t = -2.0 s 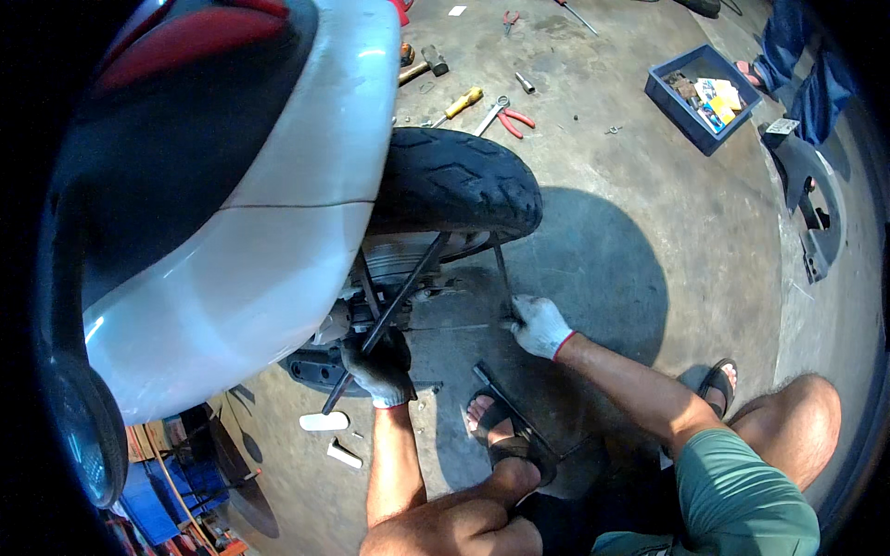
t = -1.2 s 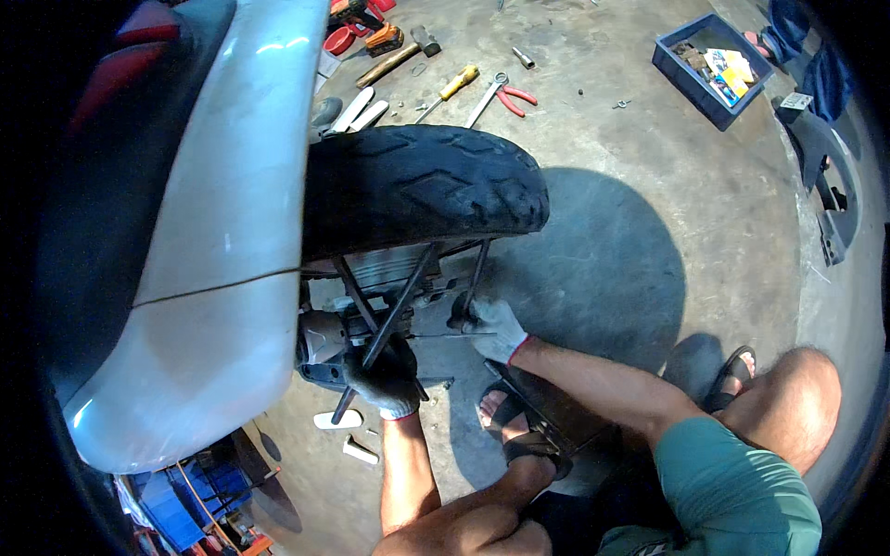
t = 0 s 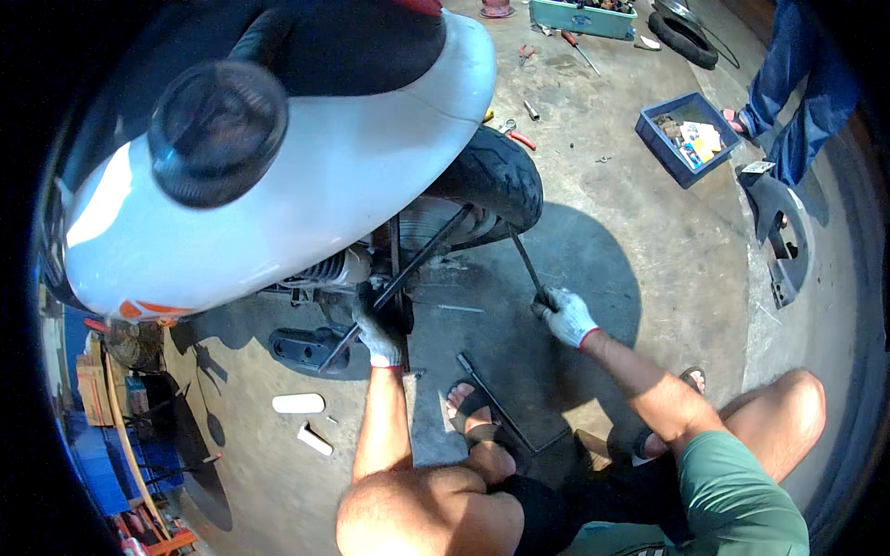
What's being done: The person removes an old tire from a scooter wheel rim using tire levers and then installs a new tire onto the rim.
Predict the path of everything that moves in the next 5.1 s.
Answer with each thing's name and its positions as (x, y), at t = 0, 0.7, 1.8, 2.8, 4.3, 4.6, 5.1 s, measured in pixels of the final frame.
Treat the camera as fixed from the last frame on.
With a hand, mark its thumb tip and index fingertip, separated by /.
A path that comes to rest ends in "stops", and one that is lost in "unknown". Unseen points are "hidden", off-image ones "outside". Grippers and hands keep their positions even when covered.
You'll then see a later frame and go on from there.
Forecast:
steel tire lever: (530, 270) (526, 262) (499, 277) (457, 268) hidden hidden hidden
bunch of steel tire levers: (391, 289) (389, 289) (389, 294) (386, 306) (420, 383) (416, 465) (411, 491)
left hand: (361, 286)/(381, 289) (354, 285)/(384, 289) (355, 293)/(379, 290) (353, 308)/(376, 292) (415, 377)/(426, 376) (395, 463)/(408, 460) (405, 489)/(404, 495)
right hand: (538, 306)/(541, 299) (545, 290)/(541, 297) (501, 307)/(495, 312) (440, 278)/(422, 278) (473, 282)/(481, 299) (475, 270)/(482, 285) (472, 283)/(480, 295)

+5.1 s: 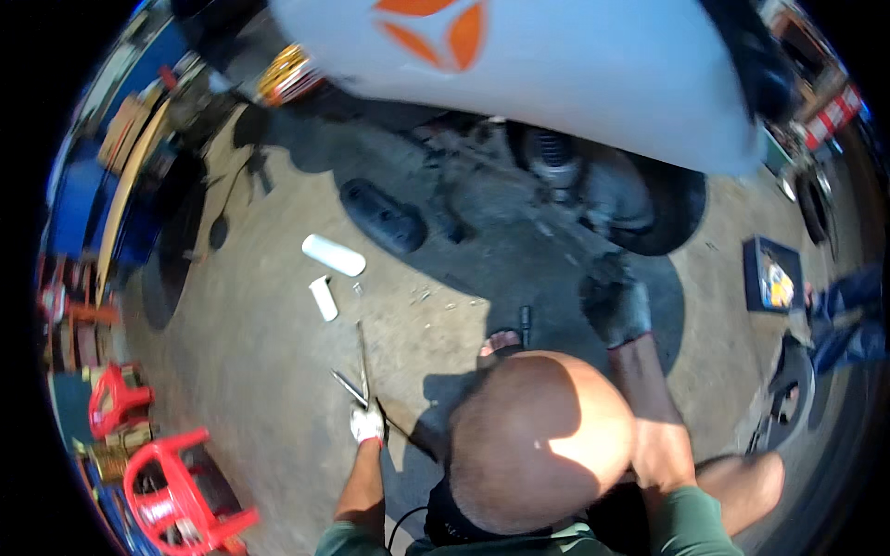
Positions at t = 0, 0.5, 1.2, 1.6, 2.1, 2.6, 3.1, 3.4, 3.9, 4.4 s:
steel tire lever: hidden (616, 256) (597, 249) (562, 215) (627, 210) (679, 248) (673, 257) (684, 242) (671, 248) (625, 230)
bunch of steel tire levers: (370, 403) hidden hidden (470, 343) stops
scooter wheel with black tire: (640, 197) (640, 197) (632, 188) (626, 181) (625, 177) (643, 191) stops
left hand: (372, 398)/(363, 403) (433, 280)/(437, 256) (676, 153)/(667, 132) (629, 126)/(631, 100) (610, 123)/(608, 113) (651, 141)/(643, 125) (658, 189)/(674, 125) (651, 181)/(650, 123) (665, 182)/(659, 138) (643, 176)/(627, 138)
right hand: (614, 255)/(619, 268) (599, 252)/(600, 260) (570, 249)/(559, 258) (541, 253)/(528, 250) (644, 249)/(640, 234) (699, 291)/(696, 288) (687, 296)/(679, 303) (704, 274)/(695, 281) (677, 283)/(663, 291) (596, 258)/(590, 262)

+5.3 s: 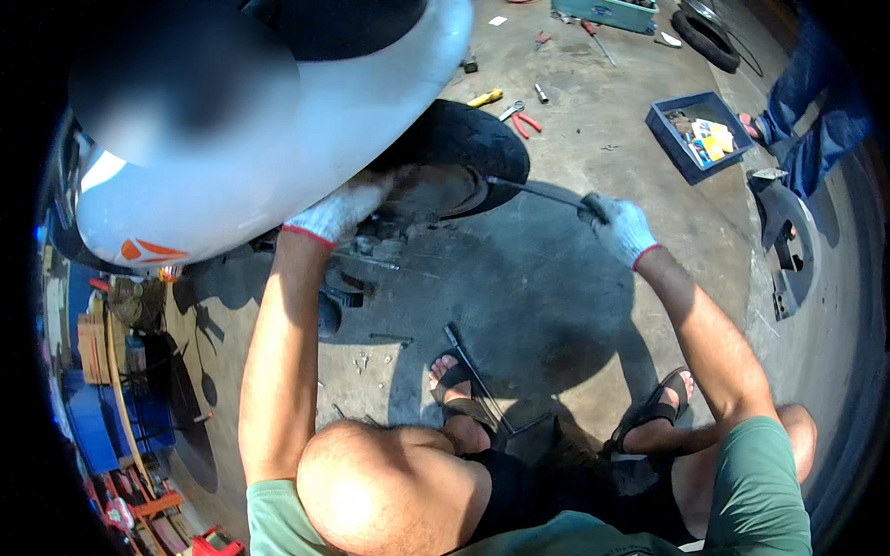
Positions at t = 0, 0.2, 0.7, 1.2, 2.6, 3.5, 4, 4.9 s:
steel tire lever: (547, 196) (559, 216) (544, 216) (547, 202) (504, 205) (509, 187) (554, 177) (550, 197)
scooter wheel with black tire: (448, 164) (483, 160) (470, 158) stops
left hand: (404, 168)/(380, 127) (477, 163)/(461, 88) (456, 150)/(428, 105) (458, 160)/(422, 105) (439, 168)/(395, 154) (419, 97)/(408, 98) (433, 101)/(417, 96) (450, 96)/(422, 84)
right hand: (590, 214)/(588, 207) (592, 244)/(591, 246) (566, 246)/(561, 259) (575, 230)/(571, 242) (503, 240)/(504, 234) (526, 206)/(529, 199) (596, 197)/(604, 196) (584, 219)/(583, 234)

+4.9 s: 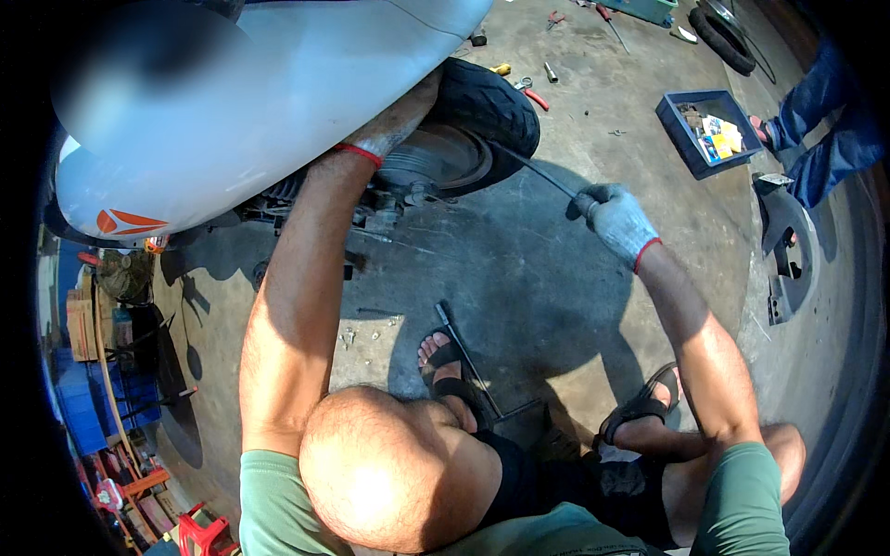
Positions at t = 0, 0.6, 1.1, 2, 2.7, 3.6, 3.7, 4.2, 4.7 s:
steel tire lever: (542, 175) (522, 197) (464, 193) (467, 188) (530, 180) (545, 190) (543, 191) (541, 182) (519, 200)
left hand: (442, 60)/(411, 47) (445, 52)/(414, 36) (373, 61)/(350, 49) (397, 60)/(365, 47) (449, 56)/(417, 39) (423, 49)/(404, 47) (426, 50)/(409, 45) (430, 59)/(418, 50) (435, 58)/(424, 49)
right hand: (578, 201)/(575, 216) (537, 228)/(522, 237) (445, 225)/(436, 241) (467, 226)/(466, 214) (563, 206)/(565, 197) (578, 216)/(576, 224) (577, 217)/(575, 227) (572, 204)/(568, 223) (533, 224)/(528, 239)

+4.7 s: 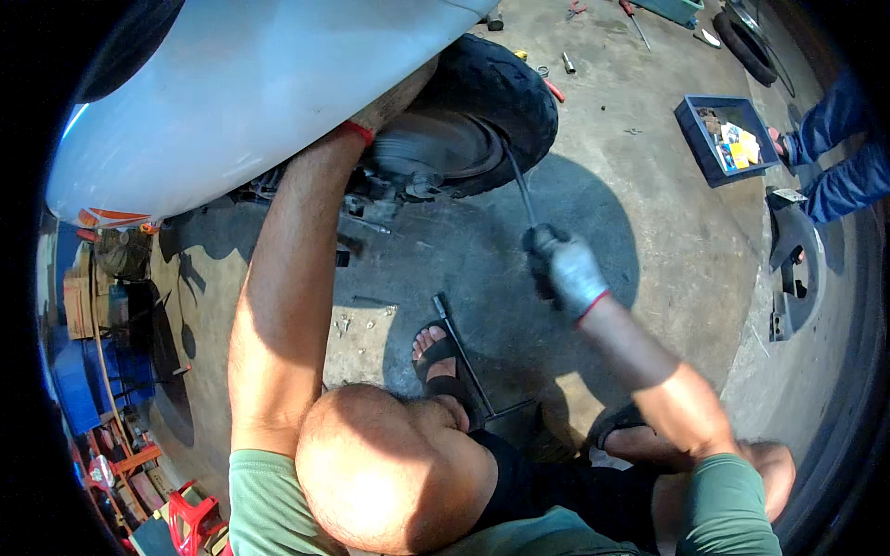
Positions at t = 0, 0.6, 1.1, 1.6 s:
steel tire lever: (526, 199) (470, 201) (466, 193) (529, 226)
scooter wheel with black tire: (462, 120) (450, 120) (444, 130) (453, 135)
left hand: (443, 43)/(433, 32) (384, 43)/(376, 34) (377, 53)/(369, 44) (378, 57)/(369, 47)
right hand: (538, 225)/(533, 241) (454, 232)/(445, 240) (460, 219)/(461, 210) (535, 253)/(536, 248)

